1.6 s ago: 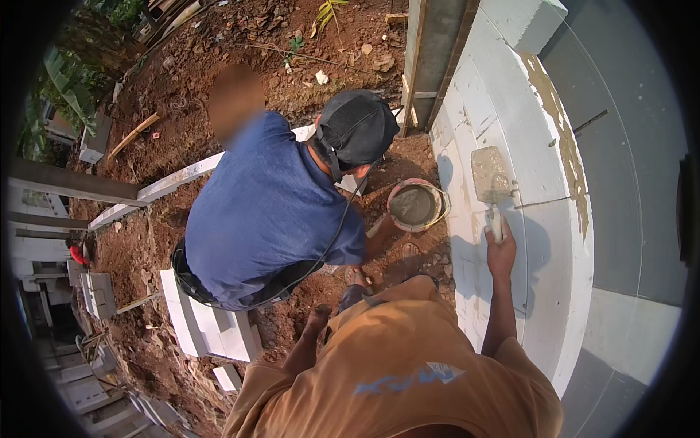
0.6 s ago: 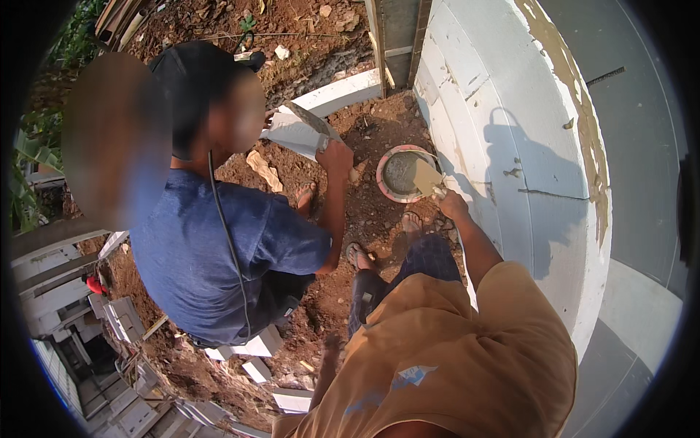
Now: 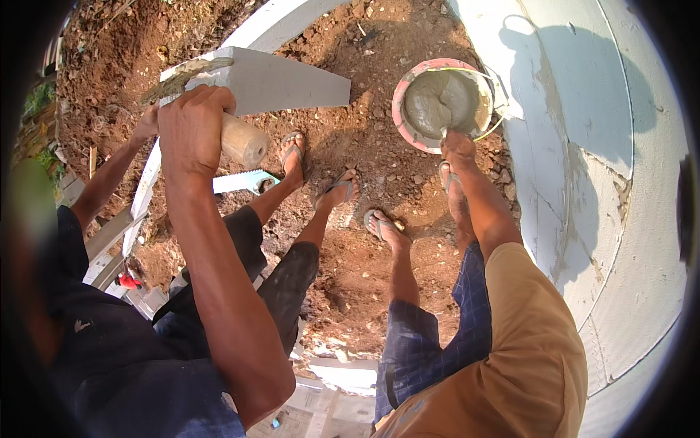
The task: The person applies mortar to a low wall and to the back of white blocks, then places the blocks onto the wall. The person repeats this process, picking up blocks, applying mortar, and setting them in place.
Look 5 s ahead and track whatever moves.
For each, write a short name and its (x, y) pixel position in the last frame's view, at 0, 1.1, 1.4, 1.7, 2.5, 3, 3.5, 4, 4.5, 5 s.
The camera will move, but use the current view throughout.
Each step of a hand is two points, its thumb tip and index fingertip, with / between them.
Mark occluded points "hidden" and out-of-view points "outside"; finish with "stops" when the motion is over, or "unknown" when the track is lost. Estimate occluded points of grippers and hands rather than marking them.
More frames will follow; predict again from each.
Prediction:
left hand: (220, 109)/(222, 110) (339, 297)/(340, 301) (341, 295)/(342, 299) (342, 291)/(343, 294) (356, 294)/(358, 294) (364, 291)/(367, 287) (357, 291)/(357, 285) (350, 291)/(355, 286) (355, 285)/(355, 280) (373, 297)/(371, 289)

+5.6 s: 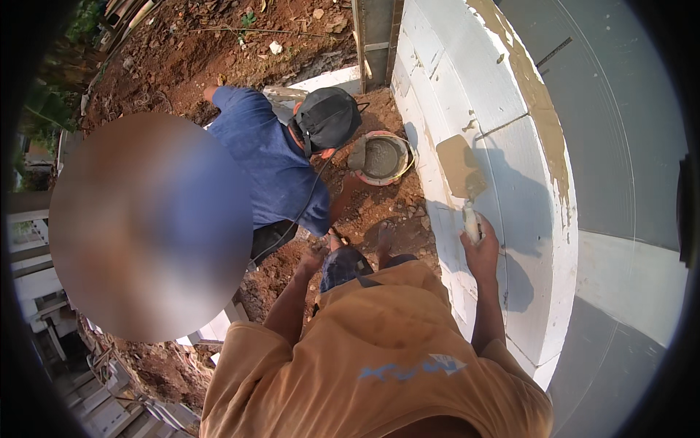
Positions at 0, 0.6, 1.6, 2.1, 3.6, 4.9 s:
square trowel with wooden handle: (463, 177) (405, 178) (391, 162) (388, 157) stops
left hand: (326, 248)/(327, 247) (324, 278)/(323, 272) (350, 288)/(335, 282) (360, 291)/(344, 278) (360, 289)/(350, 278) unknown
right hand: (464, 233)/(474, 214) (402, 203)/(412, 191) (387, 176)/(389, 175) (386, 174)/(387, 172) (391, 163)/(391, 163) (392, 163)/(393, 162)

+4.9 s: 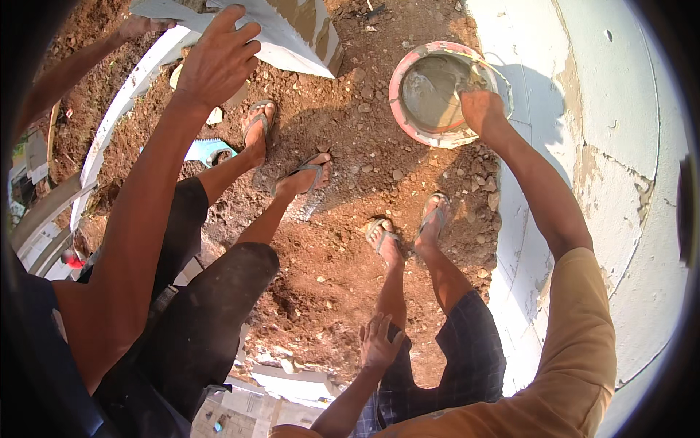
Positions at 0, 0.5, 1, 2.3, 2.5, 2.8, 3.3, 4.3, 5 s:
square trowel with wooden handle: (459, 96) (458, 104) (469, 103) (437, 101) (452, 103) (438, 105) (457, 103) (417, 276) (469, 232)
pink mortar bucket: (443, 94) (443, 94) (443, 94) (443, 94) (443, 94) (443, 94) (443, 95) (419, 362) outside
right hand: (473, 107)/(473, 104) (434, 127)/(434, 128) (452, 118)/(459, 113) (450, 137)/(450, 129) (460, 135)/(460, 125) (449, 138)/(457, 128) (495, 102)/(495, 104) (446, 334)/(447, 325) outside/(519, 425)

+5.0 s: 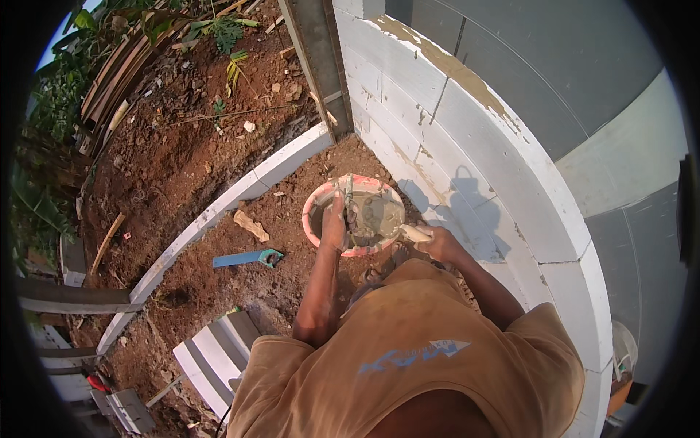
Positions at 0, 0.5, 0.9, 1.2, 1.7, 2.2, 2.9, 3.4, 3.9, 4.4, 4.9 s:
square trowel with wooden handle: (385, 224) (412, 179) (507, 126) (530, 153) (494, 95) (540, 154) (521, 117) (569, 198) (541, 153) (550, 154) (555, 181)
pink mortar bucket: (353, 216) (368, 212) (365, 243) (351, 269) (330, 312) (334, 321) (338, 308) (338, 305) (338, 296) (342, 296) (347, 295)
left hand: (334, 194)/(351, 204) (328, 183)/(347, 194) (324, 225)/(339, 222) (312, 261)/(328, 260) (292, 324)/(304, 321) (301, 333)/(312, 331) (302, 316)/(313, 315) (302, 307)/(317, 310) (301, 298)/(316, 304) (307, 291)/(321, 301) (315, 285)/(327, 298)
right hand: (416, 248)/(417, 232) (469, 218)/(462, 208) (552, 167)/(550, 154) (570, 196)/(572, 178) (538, 144)/(541, 124) (568, 199)/(572, 179) (564, 170)/(563, 145) (587, 261)/(598, 239) (568, 222)/(576, 197) (569, 222)/(579, 198) (574, 254)/(586, 231)

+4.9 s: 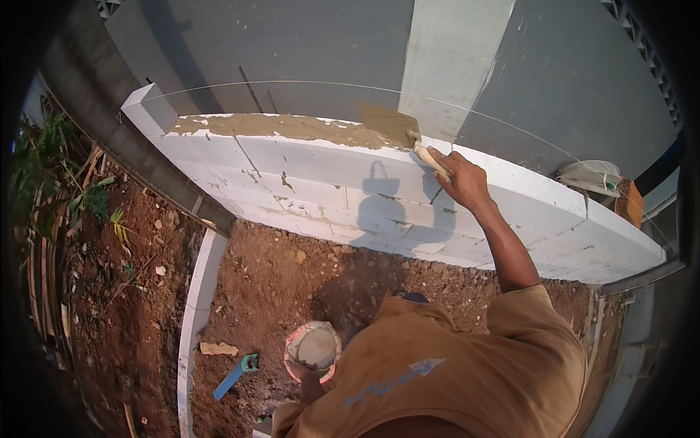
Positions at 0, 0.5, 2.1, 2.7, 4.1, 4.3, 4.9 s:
square trowel with wooden handle: (398, 130) (412, 147) (475, 147) (418, 127) (485, 165) (484, 161) (492, 152)
pink mortar bucket: (313, 350) (325, 326) (385, 290) (393, 330) (445, 304) (439, 302) (429, 324)
left hand: (284, 361)/(301, 364) (287, 329)/(298, 322) (341, 276)/(364, 277) (354, 321)/(372, 317) (398, 313)/(422, 305) (399, 304)/(413, 304) (385, 323)/(402, 326)
right hand: (440, 176)/(433, 148) (454, 208)/(446, 179) (512, 180)/(505, 160) (454, 164)/(448, 140) (524, 192)/(511, 175) (518, 175)/(509, 156) (515, 181)/(509, 162)

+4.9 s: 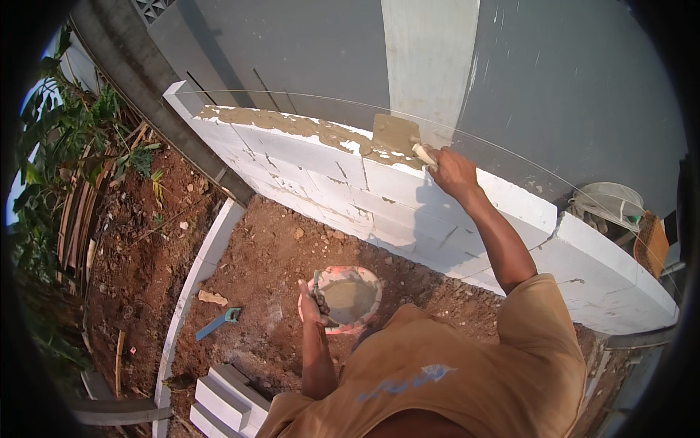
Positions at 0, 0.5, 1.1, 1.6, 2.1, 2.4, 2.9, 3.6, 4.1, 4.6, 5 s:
square trowel with wooden handle: (401, 138) (418, 149) (424, 154) (443, 147) (383, 244) (368, 270) (432, 177) (470, 152) (429, 140) (425, 149) (374, 233)
pink mortar bucket: (341, 299) (330, 308) (340, 307) (350, 299) (356, 280) (365, 270) (379, 266) (346, 303) (332, 354) (335, 370) (333, 347)
left hand: (298, 281)/(314, 290) (294, 296)/(311, 306) (299, 297)/(318, 304) (312, 286)/(325, 287) (318, 267)/(333, 274) (319, 253)/(344, 260) (326, 247)/(350, 261) (314, 295)/(330, 301) (305, 363)/(319, 361) (312, 379)/(328, 377) (317, 350)/(336, 354)
right hand: (431, 169)/(428, 150) (448, 176)/(445, 156) (458, 189)/(453, 165) (475, 198)/(471, 171) (430, 257)/(414, 246) (392, 276)/(388, 271) (484, 210)/(476, 193) (501, 195)/(502, 172) (463, 176)/(461, 151) (465, 193)/(460, 166) (416, 254)/(409, 231)

